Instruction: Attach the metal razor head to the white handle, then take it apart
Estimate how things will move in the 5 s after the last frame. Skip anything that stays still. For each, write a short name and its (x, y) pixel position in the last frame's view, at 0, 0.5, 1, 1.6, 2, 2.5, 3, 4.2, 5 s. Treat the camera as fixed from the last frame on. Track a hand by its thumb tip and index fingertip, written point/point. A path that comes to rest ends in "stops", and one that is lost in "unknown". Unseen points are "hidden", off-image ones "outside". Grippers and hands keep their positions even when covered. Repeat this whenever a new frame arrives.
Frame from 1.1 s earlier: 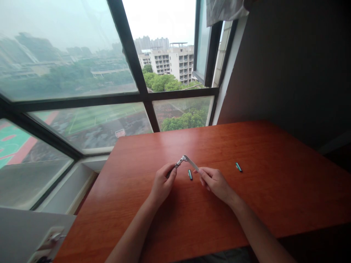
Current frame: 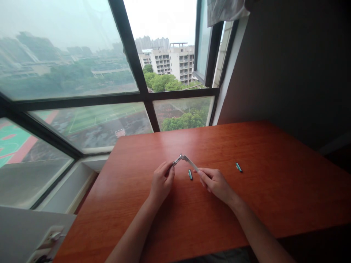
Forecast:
right hand: (199, 171)/(195, 180) (199, 171)/(194, 176) (198, 172)/(194, 179) (198, 172)/(194, 179) (199, 171)/(193, 176) (198, 172)/(194, 179) (198, 172)/(193, 179) (201, 170)/(196, 172) (202, 169)/(197, 168)

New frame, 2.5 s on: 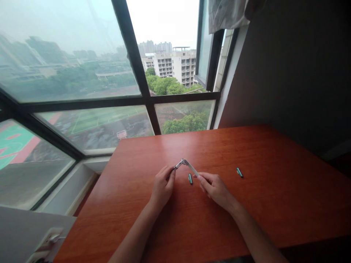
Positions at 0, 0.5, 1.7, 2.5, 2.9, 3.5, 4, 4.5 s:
right hand: (198, 177)/(194, 184) (198, 177)/(193, 184) (201, 174)/(197, 176) (202, 173)/(197, 173) (201, 174)/(196, 177) (202, 173)/(197, 172) (202, 173)/(197, 171) (202, 172)/(196, 175)

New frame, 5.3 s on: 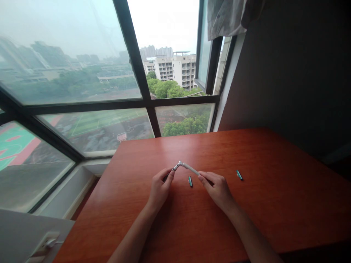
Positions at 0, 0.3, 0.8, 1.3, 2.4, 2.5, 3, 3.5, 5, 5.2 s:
metal razor handle: (174, 169) (176, 171) (176, 170) (179, 172) (173, 170) (173, 168) (181, 175) (178, 173) stops
left hand: (175, 173)/(177, 170) (177, 175)/(180, 171) (176, 174)/(178, 170) (180, 177)/(183, 173) (175, 173)/(178, 170) (174, 173)/(176, 170) (184, 179)/(187, 177) (180, 176)/(182, 173) stops
right hand: (201, 177)/(195, 175) (202, 175)/(196, 178) (201, 176)/(195, 181) (201, 175)/(195, 182) (199, 178)/(193, 185) (200, 178)/(194, 185) (201, 176)/(195, 181) (200, 176)/(195, 182) (201, 174)/(195, 176) (201, 176)/(195, 178)

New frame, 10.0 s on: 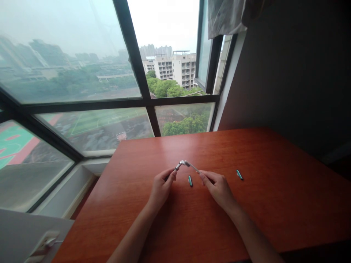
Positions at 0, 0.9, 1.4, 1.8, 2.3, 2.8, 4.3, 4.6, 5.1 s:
right hand: (201, 175)/(197, 175) (201, 176)/(197, 173) (202, 176)/(198, 172) (201, 176)/(198, 172) (200, 178)/(197, 174) (202, 175)/(198, 172) (201, 176)/(195, 182) stops

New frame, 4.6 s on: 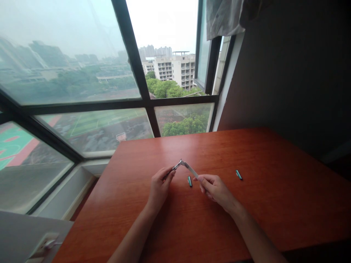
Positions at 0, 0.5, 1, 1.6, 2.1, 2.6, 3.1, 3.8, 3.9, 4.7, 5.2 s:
white toothbrush: (199, 179) (200, 176) (200, 176) (199, 174) (198, 176) (208, 170) (231, 175) (233, 176) (234, 176) stops
right hand: (199, 177)/(195, 184) (200, 175)/(195, 181) (200, 176)/(195, 179) (201, 175)/(195, 176) (200, 177)/(200, 188) (208, 171)/(204, 167) (228, 174)/(229, 177) (231, 175)/(228, 172) (232, 175)/(228, 172) (225, 172)/(223, 164) (194, 177)/(190, 173)

